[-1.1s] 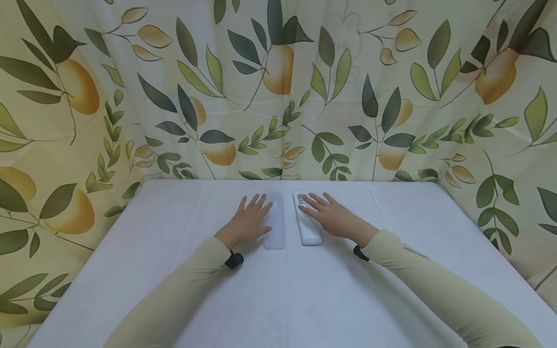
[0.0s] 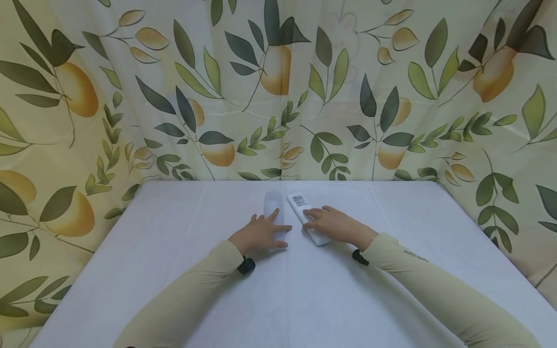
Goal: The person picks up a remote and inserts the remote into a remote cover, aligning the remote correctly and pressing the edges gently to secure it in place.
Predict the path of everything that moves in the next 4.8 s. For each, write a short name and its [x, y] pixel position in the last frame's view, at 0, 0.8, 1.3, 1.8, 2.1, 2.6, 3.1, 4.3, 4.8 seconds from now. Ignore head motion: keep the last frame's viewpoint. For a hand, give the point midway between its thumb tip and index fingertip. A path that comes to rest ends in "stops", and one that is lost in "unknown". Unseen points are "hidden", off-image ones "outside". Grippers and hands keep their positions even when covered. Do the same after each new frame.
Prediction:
white remote control: [309, 219] [309, 219] [310, 218] [309, 217] [311, 216] [323, 209] [324, 206] [307, 223] [304, 223]
translucent silicone remote cover: [274, 220] [264, 219] [262, 219] [262, 218] [262, 220] [267, 225] [270, 232] stops
left hand: [299, 236] [278, 242] [274, 223] [271, 228] [267, 228] [269, 227] [272, 231] [281, 222] [282, 223]
right hand: [322, 227] [316, 222] [320, 217] [319, 217] [324, 217] [340, 213] [343, 208] [325, 223] [322, 221]

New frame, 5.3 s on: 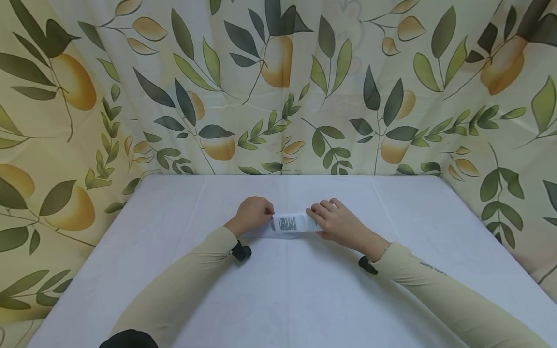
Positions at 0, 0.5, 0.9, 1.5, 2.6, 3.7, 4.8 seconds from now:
white remote control: [304, 222] [304, 223] [303, 225] [301, 222] [302, 194] [304, 206] [301, 205]
translucent silicone remote cover: [270, 229] [269, 229] [269, 229] [264, 222] [261, 162] [266, 195] [264, 198]
left hand: [282, 216] [284, 212] [285, 214] [284, 209] [282, 187] stops
right hand: [322, 222] [322, 223] [320, 226] [315, 223] [317, 198] [324, 208] [328, 204]

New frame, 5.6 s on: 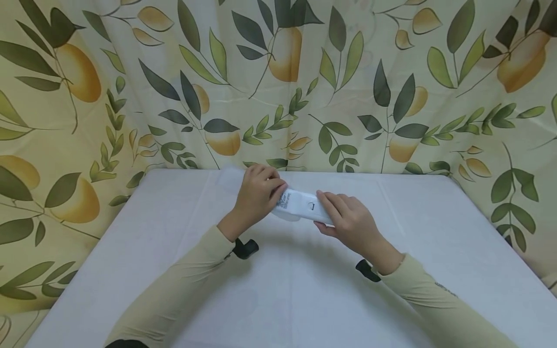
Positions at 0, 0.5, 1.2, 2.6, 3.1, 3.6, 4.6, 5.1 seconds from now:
white remote control: [306, 206] [306, 203] [305, 207] [303, 222] [304, 214] [305, 206] [303, 211] [303, 218]
translucent silicone remote cover: [259, 191] [266, 187] [268, 187] [262, 214] [266, 207] [274, 193] [275, 204] [272, 212]
left hand: [296, 186] [285, 201] [291, 211] [296, 204] [298, 199] [297, 218] [303, 228] [297, 203]
right hand: [326, 207] [327, 209] [324, 213] [321, 224] [323, 217] [328, 214] [322, 218] [323, 223]

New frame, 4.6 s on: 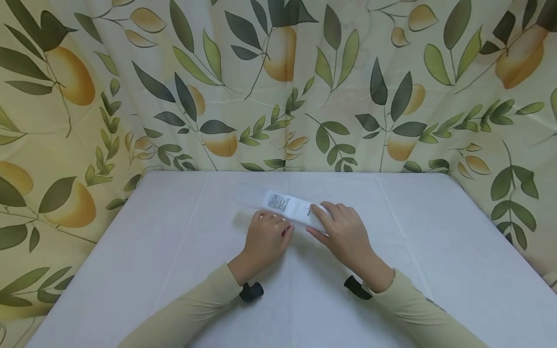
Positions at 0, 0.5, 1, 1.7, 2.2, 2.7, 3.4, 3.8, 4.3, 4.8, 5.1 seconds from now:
white remote control: [300, 212] [300, 219] [299, 227] [302, 198] [296, 193] [298, 191] [300, 191] [300, 192] [297, 206] [293, 219] [291, 221]
translucent silicone remote cover: [272, 205] [269, 214] [263, 220] [268, 182] [266, 170] [270, 172] [271, 173] [280, 179] [279, 200] [273, 216] [272, 217]
left hand: [300, 229] [293, 204] [300, 213] [290, 202] [294, 206] [304, 207] [307, 210] [314, 213] [294, 196] [300, 204] [300, 206]
right hand: [320, 219] [320, 224] [318, 232] [324, 206] [320, 208] [318, 206] [319, 208] [320, 205] [324, 213] [323, 224] [330, 225]

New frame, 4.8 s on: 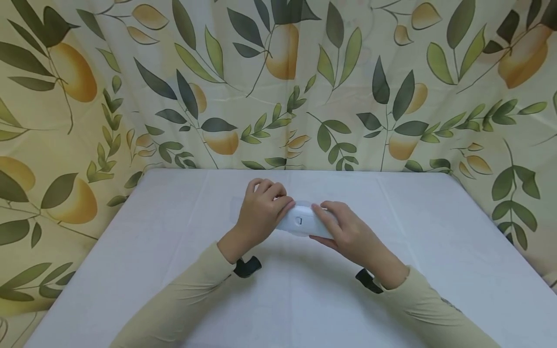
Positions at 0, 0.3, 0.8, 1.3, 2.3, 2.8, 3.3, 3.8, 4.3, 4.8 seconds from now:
white remote control: [293, 217] [292, 219] [284, 220] [288, 202] [297, 184] [294, 185] [291, 180] [286, 204] [284, 223] [277, 228]
translucent silicone remote cover: [274, 214] [273, 215] [267, 215] [276, 195] [283, 171] [283, 176] [285, 174] [279, 202] [276, 221] [272, 228]
left hand: [301, 202] [301, 204] [309, 209] [297, 191] [304, 203] [312, 215] [309, 209] [299, 197] [306, 211] [312, 216]
right hand: [324, 222] [330, 223] [321, 227] [323, 211] [328, 204] [326, 205] [325, 199] [323, 211] [320, 227] [316, 233]

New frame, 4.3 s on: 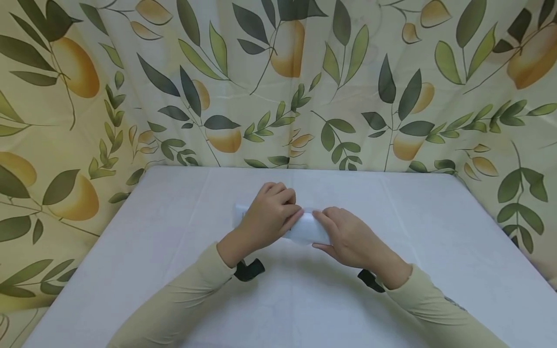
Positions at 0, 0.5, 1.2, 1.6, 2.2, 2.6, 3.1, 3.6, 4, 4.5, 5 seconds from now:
white remote control: [288, 223] [281, 229] [285, 229] [280, 234] [277, 233] [280, 223] [299, 196] [294, 198] [300, 190] [310, 186] [309, 182]
translucent silicone remote cover: [280, 221] [276, 228] [280, 228] [277, 233] [274, 233] [277, 222] [297, 196] [295, 200] [300, 190] [310, 187] [309, 182]
left hand: [310, 212] [316, 217] [305, 212] [305, 220] [309, 216] [302, 211] [277, 189] [288, 192] [305, 217] [306, 225] [317, 211]
right hand: [325, 228] [320, 234] [326, 233] [324, 232] [317, 234] [317, 226] [337, 210] [327, 210] [316, 214] [318, 215] [327, 207]

